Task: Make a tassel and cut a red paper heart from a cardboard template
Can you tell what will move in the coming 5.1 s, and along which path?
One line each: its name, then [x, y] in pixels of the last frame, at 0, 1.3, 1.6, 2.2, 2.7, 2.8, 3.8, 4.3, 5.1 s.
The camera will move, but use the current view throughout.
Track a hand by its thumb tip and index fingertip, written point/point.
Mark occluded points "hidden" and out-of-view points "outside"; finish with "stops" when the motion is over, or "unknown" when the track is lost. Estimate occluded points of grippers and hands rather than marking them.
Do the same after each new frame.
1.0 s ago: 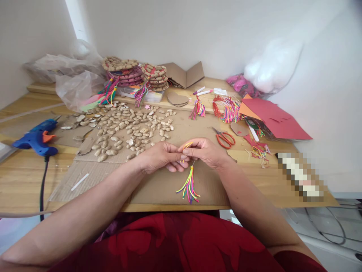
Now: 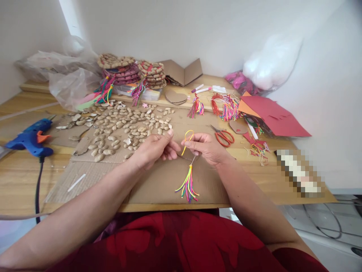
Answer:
short yellow cord: [186, 137] [184, 137] [182, 138] [176, 129] [177, 133] [177, 134] [172, 142] [171, 140] [180, 133]
left hand: [178, 131]/[180, 150] [187, 151]/[186, 146] [188, 157]/[185, 145] [183, 139]/[177, 132] [177, 129]/[179, 139] [184, 137]/[181, 145] [181, 143]/[177, 143] [181, 144]/[177, 144] [183, 141]/[181, 143]
right hand: [183, 143]/[184, 146] [180, 144]/[184, 149] [178, 146]/[184, 150] [174, 149]/[177, 153] [176, 149]/[176, 152] [176, 149]/[176, 152] [177, 153]/[177, 154] [174, 151]/[178, 154] [179, 143]/[183, 149]

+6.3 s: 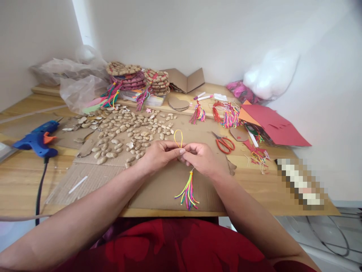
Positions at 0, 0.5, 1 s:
short yellow cord: [179, 138] [173, 138] [196, 130]
left hand: [190, 151]/[188, 149] [186, 150]/[186, 147] [181, 141]/[179, 137]
right hand: [181, 153]/[183, 159] [180, 153]/[185, 157] [197, 139]/[197, 143]

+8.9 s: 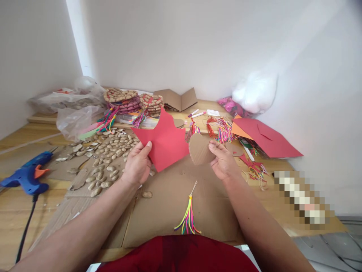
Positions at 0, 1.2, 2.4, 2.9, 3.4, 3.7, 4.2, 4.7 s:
red paper scrap with pointed edges: [165, 142] [174, 157] [178, 158] [177, 158] stops
cardboard heart template: [201, 149] [187, 151] [182, 160] stops
left hand: [156, 141]/[154, 138] [167, 151]/[172, 148] [174, 156]/[173, 151] stops
right hand: [209, 145]/[211, 144] [188, 167]/[182, 169] [191, 160]/[190, 151] [190, 161]/[190, 153] [189, 162]/[190, 153] [189, 162]/[189, 155] [194, 154]/[192, 156] [189, 163]/[188, 158]

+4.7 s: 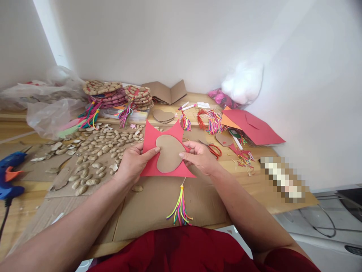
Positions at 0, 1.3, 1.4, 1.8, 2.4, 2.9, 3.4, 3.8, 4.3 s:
left hand: [163, 148]/[159, 144] [162, 148]/[158, 144] [162, 149]/[159, 144] [162, 148]/[158, 144] [160, 153]/[159, 144] [160, 155]/[159, 146] [164, 158]/[161, 152] [164, 157]/[160, 154] [165, 157]/[159, 155]

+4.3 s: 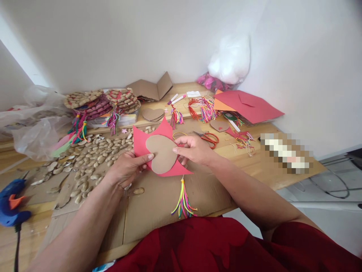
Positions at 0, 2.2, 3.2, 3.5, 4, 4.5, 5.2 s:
red paper scrap with pointed edges: [158, 151] [158, 152] [150, 147] [151, 149] [150, 146] stops
cardboard heart template: [162, 153] [163, 153] [157, 143] [156, 143] [153, 142] stops
right hand: [172, 150]/[171, 148] [173, 152]/[173, 150] [166, 149]/[168, 148] [169, 144]/[170, 148] [173, 137]/[169, 145] [170, 145]/[169, 147] [171, 147]/[166, 145]

